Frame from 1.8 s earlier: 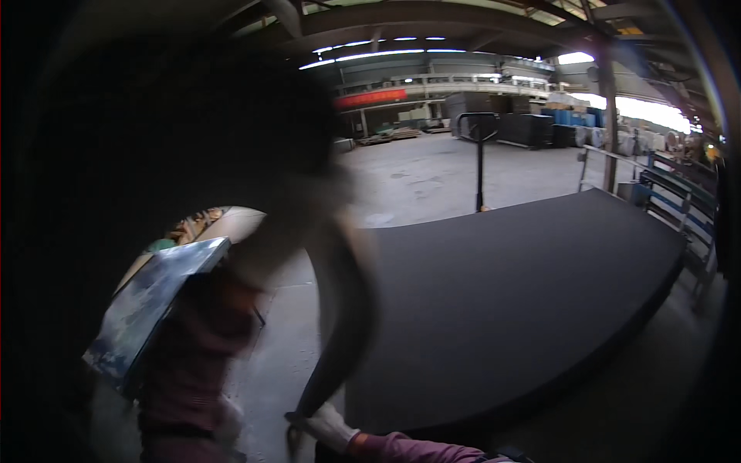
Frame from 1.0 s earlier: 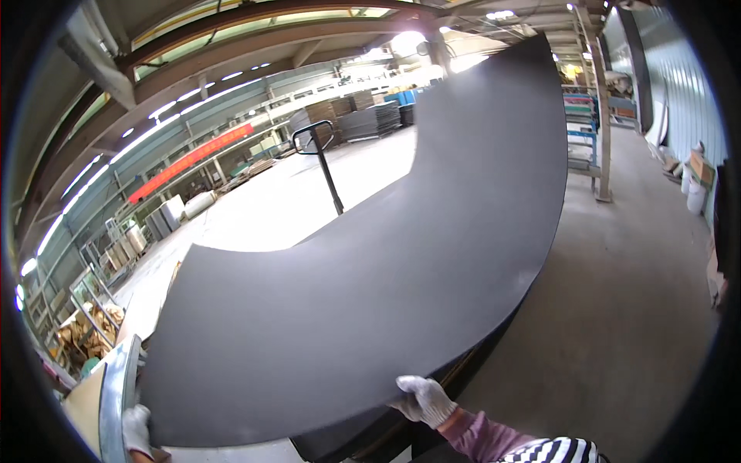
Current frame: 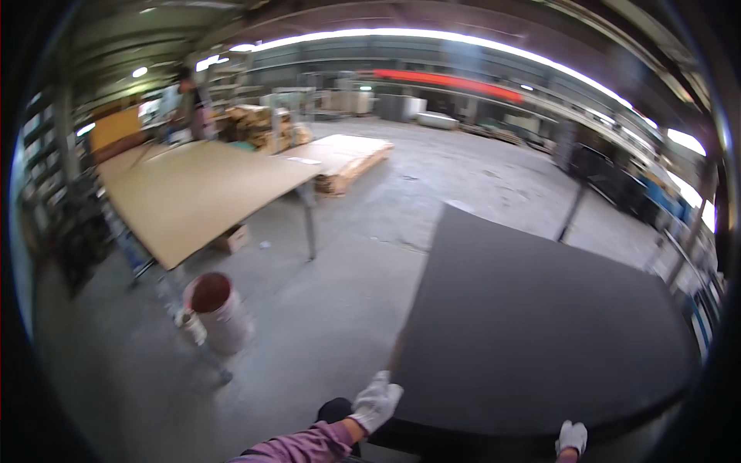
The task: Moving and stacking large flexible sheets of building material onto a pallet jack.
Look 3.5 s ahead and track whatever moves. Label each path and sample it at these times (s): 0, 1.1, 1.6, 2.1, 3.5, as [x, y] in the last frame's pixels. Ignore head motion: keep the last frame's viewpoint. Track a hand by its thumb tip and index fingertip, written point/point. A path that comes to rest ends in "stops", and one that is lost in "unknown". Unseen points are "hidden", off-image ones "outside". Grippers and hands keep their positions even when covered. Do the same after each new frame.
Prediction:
large black and tan flexible sheet: [197, 191] [221, 239] [227, 236] [361, 232] [583, 347]
left hand: [394, 385]/[384, 383] [230, 373]/[227, 373] [199, 317]/[205, 315] [249, 156]/[265, 153] [349, 375]/[371, 367]
right hand: [567, 422]/[568, 432] [364, 391]/[369, 387] [280, 392]/[292, 366] [325, 370]/[348, 341] [524, 449]/[512, 448]

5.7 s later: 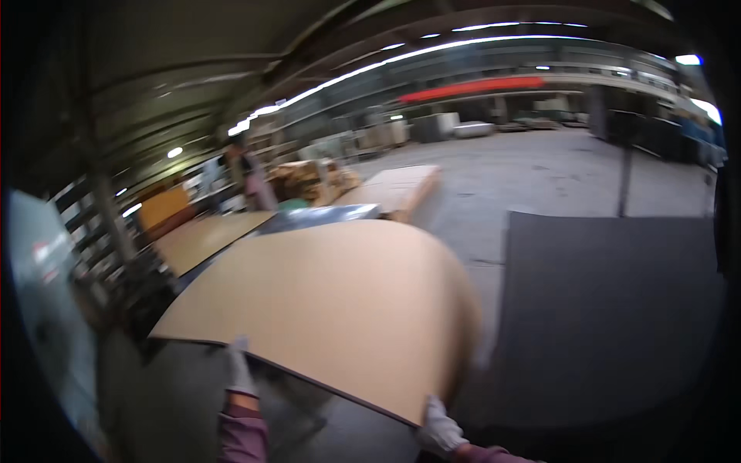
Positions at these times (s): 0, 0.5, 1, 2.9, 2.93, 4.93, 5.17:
large black and tan flexible sheet: [330, 301] [702, 216] [685, 336] [527, 314] [527, 314] hidden hidden
large black and tan flexible sheet: [203, 237] [203, 237] [203, 237] [323, 305] [309, 307] [691, 319] [654, 314]
left hand: [239, 326]/[253, 323] [635, 287]/[631, 292] unknown
right hand: [419, 420]/[440, 393] [481, 420]/[473, 407] [602, 430]/[596, 420] [574, 379]/[578, 374] [548, 390]/[553, 384] [660, 408]/[654, 408] unknown

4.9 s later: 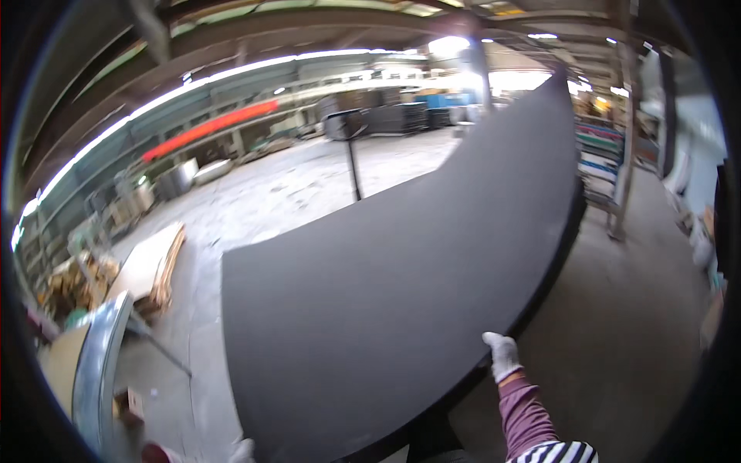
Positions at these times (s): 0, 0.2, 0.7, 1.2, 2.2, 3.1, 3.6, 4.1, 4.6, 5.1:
large black and tan flexible sheet: [399, 289] [381, 291] [369, 293] [191, 375] [191, 375] [191, 375] hidden hidden hidden hidden
large black and tan flexible sheet: [60, 365] [60, 365] [60, 365] [60, 365] [92, 408] [383, 176] [436, 257] [383, 297] [373, 286] [314, 302]
left hand: [240, 440]/[246, 432] [293, 427]/[282, 413] [303, 411]/[287, 404] unknown
right hand: [488, 333]/[482, 336] [507, 311]/[502, 313] [505, 304]/[503, 313] [421, 328]/[425, 336] outside/[226, 462] [271, 403]/[264, 415] [425, 357]/[421, 353] [496, 334]/[495, 337] [496, 312]/[494, 324] [448, 322]/[451, 335]

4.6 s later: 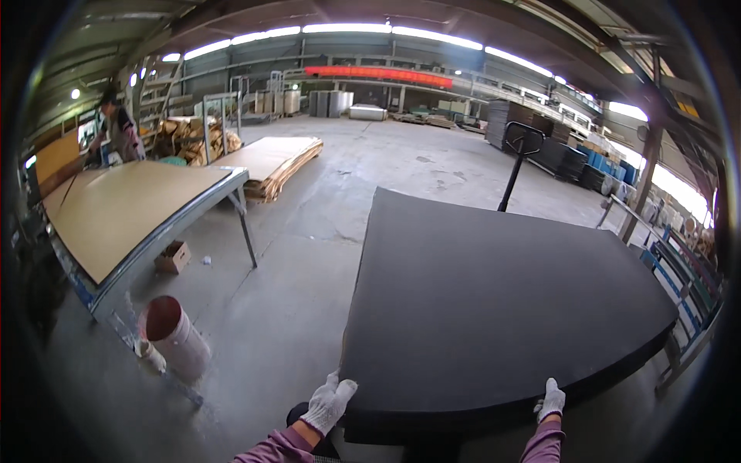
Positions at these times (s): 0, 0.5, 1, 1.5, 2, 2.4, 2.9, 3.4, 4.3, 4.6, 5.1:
large black and tan flexible sheet: [492, 295] [435, 279] [435, 279] [435, 279] [435, 279] [435, 279] hidden hidden hidden hidden hidden
large black and tan flexible sheet: [127, 208] [127, 208] [94, 242] [113, 241] [295, 232] [565, 253] [576, 293] [504, 306] [428, 274] stops
large black and tan flexible sheet: hidden [61, 194] [61, 194] [61, 194] [61, 194] [61, 194] [61, 194] [61, 194] [61, 194] [125, 238] [148, 257]
left hand: [353, 382]/[343, 376] [205, 423]/[214, 424] [152, 336]/[156, 339] [139, 352]/[143, 350] [178, 174]/[186, 168] [325, 194]/[324, 170] [273, 258]/[278, 260] [344, 366]/[342, 353] [161, 400]/[171, 400] [109, 308]/[119, 317] [183, 366]/[185, 367]
right hand: [553, 378]/[544, 387] [534, 361]/[528, 373] [407, 352]/[407, 351] [227, 409]/[226, 369] [268, 380]/[283, 354] [464, 345]/[461, 339] [546, 373]/[544, 367] [568, 374]/[559, 380] [411, 362]/[407, 365] [389, 363]/[386, 364] [297, 406]/[297, 404]

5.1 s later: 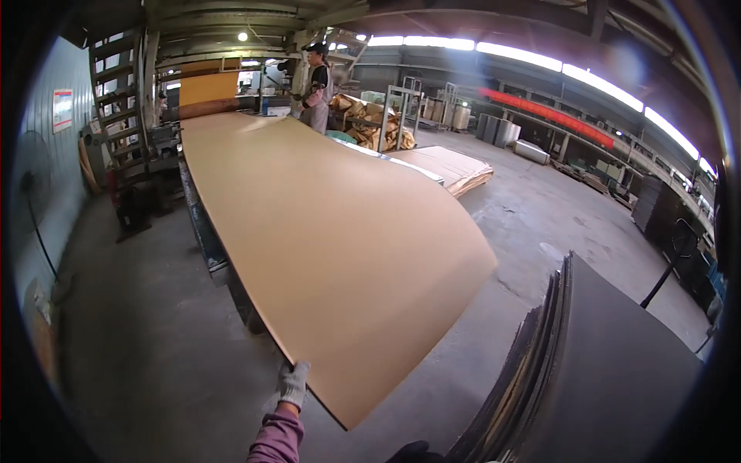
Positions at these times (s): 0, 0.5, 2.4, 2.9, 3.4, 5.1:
large black and tan flexible sheet: [336, 243] [356, 280] [626, 408] [604, 379] stops
large black and tan flexible sheet: [220, 123] [220, 123] [220, 123] [220, 123] [220, 123] [472, 223]
left hand: [304, 360]/[305, 361] [257, 346]/[265, 345] [497, 417]/[493, 417] [405, 406]/[412, 416] [237, 287]/[250, 298] [660, 150]/[647, 141]
right hand: outside [403, 457]/[412, 437] unknown

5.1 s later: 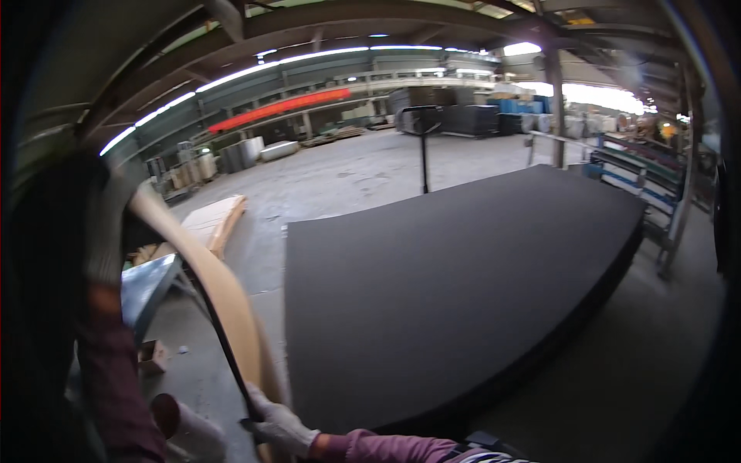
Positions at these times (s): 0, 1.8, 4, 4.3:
large black and tan flexible sheet: [203, 278] [373, 287] [391, 235] [391, 235]
large black and tan flexible sheet: [44, 333] [44, 333] [186, 295] [426, 122]
left hand: [140, 195]/[146, 189] [288, 419]/[300, 419] [108, 245]/[117, 245] [490, 179]/[497, 161]
right hand: [252, 417]/[259, 387] [477, 353]/[481, 348] [202, 401]/[210, 385] [192, 302]/[191, 329]

